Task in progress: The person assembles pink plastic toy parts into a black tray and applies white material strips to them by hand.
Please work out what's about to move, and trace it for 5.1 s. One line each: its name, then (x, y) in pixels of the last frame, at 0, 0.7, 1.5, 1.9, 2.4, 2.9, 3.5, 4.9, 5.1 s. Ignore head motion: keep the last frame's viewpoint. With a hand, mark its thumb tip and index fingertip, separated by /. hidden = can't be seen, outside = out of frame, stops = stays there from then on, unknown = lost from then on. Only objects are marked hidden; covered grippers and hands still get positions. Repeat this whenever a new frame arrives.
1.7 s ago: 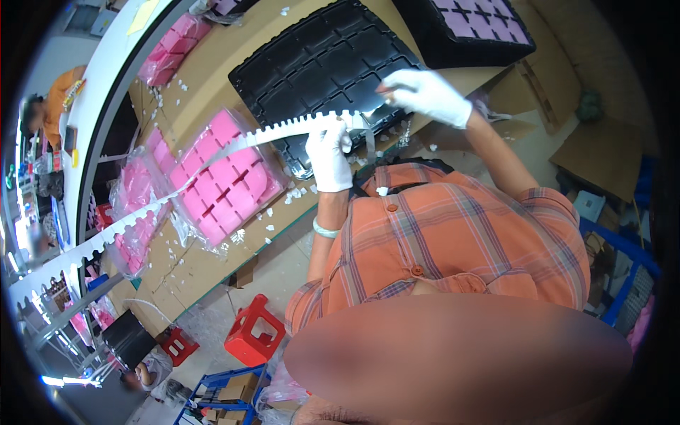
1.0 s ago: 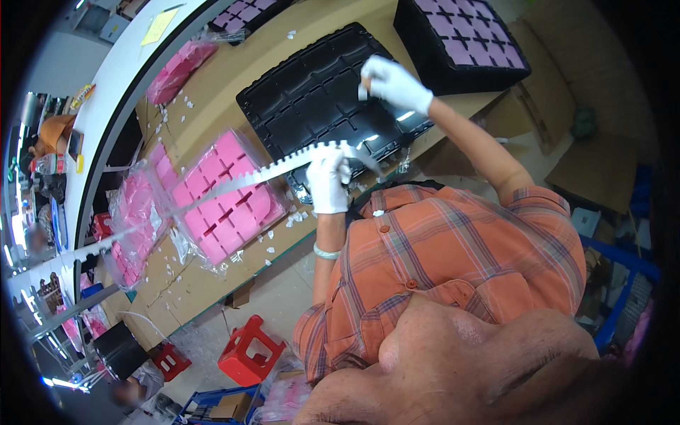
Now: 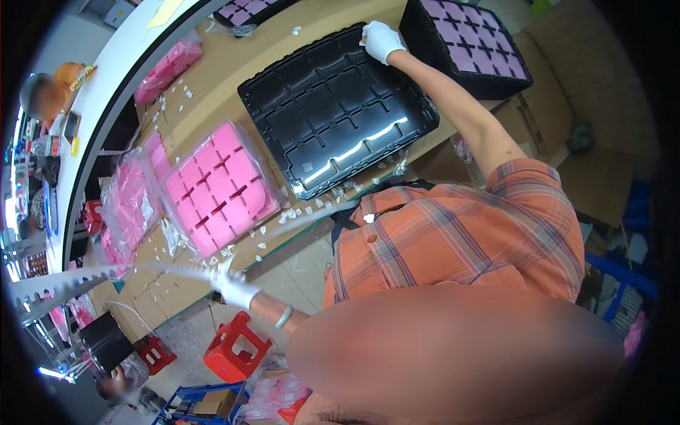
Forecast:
white notched adhesive strip: (181, 271) (148, 265) stops
pink slotted foam sheet: (220, 188) (209, 203) (212, 194) (204, 193) (308, 153) (343, 113) (334, 106) (330, 105) (336, 113)
left hand: (220, 273)/(219, 272) (225, 148)/(223, 152) (192, 171)/(188, 175) (177, 191)/(169, 191) (238, 162)/(231, 150) (266, 104)/(258, 103) (254, 100)/(247, 102) (307, 187)/(297, 178) (295, 191)/(283, 182)
right hand: (360, 42)/(365, 41) (401, 82)/(409, 88) (231, 138)/(236, 134) (234, 146)/(237, 137) (413, 41)/(404, 38) (378, 48)/(379, 48) (354, 40)/(358, 29) (413, 111)/(410, 97) (432, 107)/(429, 101)

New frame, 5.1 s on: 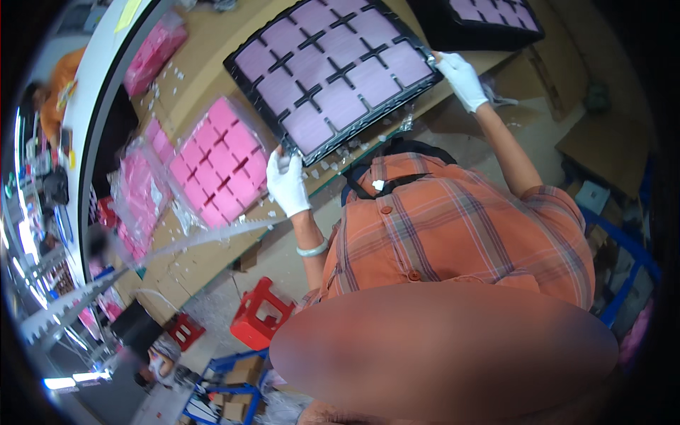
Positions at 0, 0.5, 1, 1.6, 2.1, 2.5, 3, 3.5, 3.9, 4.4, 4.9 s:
white notched adhesive strip: (159, 253) (159, 253) (159, 253) (182, 238) (197, 229) (188, 230) (182, 223) (181, 212) (180, 232) (197, 244) (193, 242)
black plastic tray: (331, 72) (324, 52) outside outside outside outside stops
pink slotted foam sheet: (331, 72) (330, 49) outside outside outside outside stops
left hand: (296, 156)/(283, 149) (287, 158)/(264, 143) (436, 13)/outside (464, 26)/(439, 18) (280, 212)/(280, 219) (252, 198)/(252, 193) (241, 189)/(241, 179) (259, 171)/(255, 166) (288, 168)/(291, 160) (276, 185)/(276, 177) (267, 193)/(265, 190)
right hand: (436, 61)/(433, 54) (448, 57)/(445, 57) (536, 20)/(535, 19) (534, 27)/(535, 32) (498, 15)/(494, 8) (292, 143)/(286, 139) (274, 179)/(272, 172) (270, 158)/(272, 155) (291, 160)/(288, 158) (303, 123)/(304, 122) (327, 158)/(329, 153)

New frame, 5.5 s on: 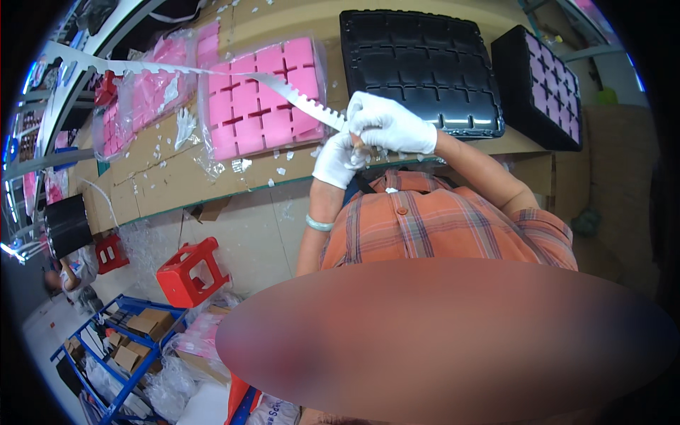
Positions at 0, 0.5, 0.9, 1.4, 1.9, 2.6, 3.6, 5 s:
white notched adhesive strip: (250, 76) (198, 119) (209, 92) (214, 89) (278, 71) (402, 59) (416, 60) (278, 93)
left hand: (353, 136)/(357, 134) (320, 123)/(323, 115) (319, 127)/(321, 122) (319, 133)/(318, 130) (358, 110)/(356, 105) (421, 125)/(419, 123) (437, 120)/(433, 114) (341, 126)/(337, 117)
right hand: (359, 132)/(361, 128) (368, 24)/(370, 24) (369, 28)/(371, 27) (372, 45)/(374, 44) (376, 104)/(373, 98) (489, 112)/(490, 113) (465, 115)/(460, 107) (466, 41)/(465, 40)

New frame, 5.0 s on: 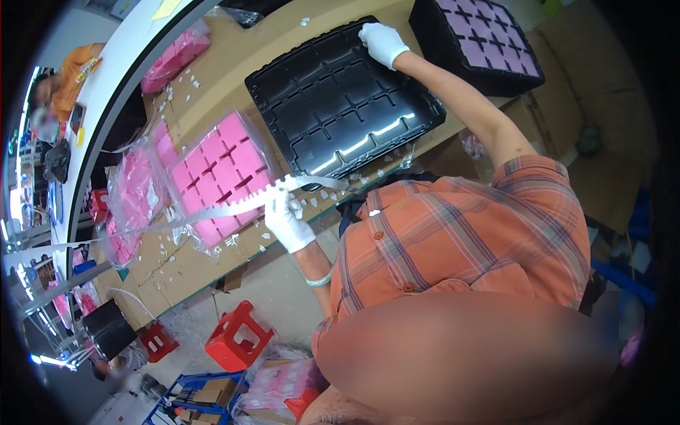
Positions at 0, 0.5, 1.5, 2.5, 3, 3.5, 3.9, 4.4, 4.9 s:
white notched adhesive strip: (197, 217) (150, 233) stops
pink slotted foam sheet: (221, 178) (221, 178) (226, 170) (393, 125) (341, 99) stops
left hand: (279, 192)/(274, 185) (269, 228)/(270, 231) (206, 149)/(201, 154) (306, 129)/(306, 128) (265, 88)/(257, 94) (257, 90)/(247, 87) (285, 89)/(268, 84) (335, 171)/(313, 158) (295, 185)/(289, 179)
right hand: (369, 37)/(368, 36) (425, 84)/(435, 86) (240, 126)/(247, 120) (464, 35)/(459, 38) (368, 29)/(376, 24) (365, 24)/(372, 12) (360, 50)/(363, 35) (408, 122)/(408, 101) (441, 105)/(440, 102)

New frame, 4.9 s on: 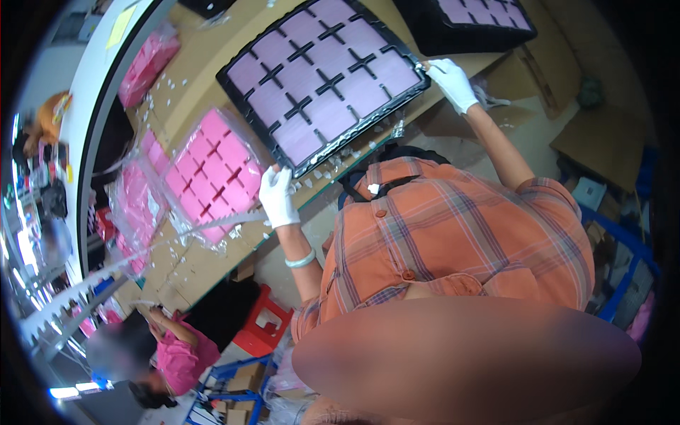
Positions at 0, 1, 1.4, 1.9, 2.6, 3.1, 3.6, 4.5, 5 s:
white notched adhesive strip: (159, 244) (159, 244) (159, 244) (159, 244) (166, 242) (171, 259) (194, 239) (207, 256) (214, 312)
black plastic tray: (321, 76) outside outside outside outside stops
pink slotted foam sheet: (321, 76) outside outside outside outside stops
left hand: (285, 170)/(279, 165) (438, 20)/(420, 5) (434, 22)/(429, 20) (297, 157)/(298, 158) (238, 205)/(235, 188) (235, 199)/(236, 186) (268, 182)/(266, 177) (279, 185)/(269, 178) (265, 235)/(255, 228)
right hand: (427, 69)/(427, 66) (527, 26)/(528, 27) (525, 28)/(526, 27) (507, 32)/(508, 31) (252, 193)/(240, 180) (256, 195)/(253, 191) (290, 130)/(292, 125) (290, 125)/(289, 124) (285, 159)/(281, 161)

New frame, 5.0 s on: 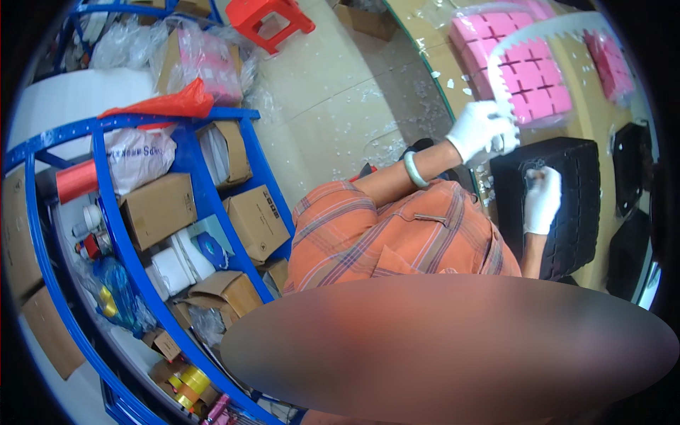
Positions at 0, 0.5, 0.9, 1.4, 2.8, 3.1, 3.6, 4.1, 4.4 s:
white notched adhesive strip: (510, 40) (573, 99) (536, 57) (544, 47) (584, 75) (571, 63) (620, 149) (618, 250) (606, 221)
left hand: (510, 128)/(514, 118) (548, 168)/(551, 155) (541, 156)/(546, 144) (505, 120)/(511, 123) (519, 139)/(521, 139) (517, 128)/(521, 124) (553, 184)/(554, 180) (539, 244)/(537, 244) (544, 237)/(543, 236)
right hand: (540, 176)/(540, 172) (553, 178)/(552, 172) (546, 171)/(547, 170) (574, 188)/(571, 189) (586, 175)/(586, 177) (570, 188)/(569, 187) (564, 203)/(563, 198) (539, 277)/(541, 279) (540, 284)/(538, 286)

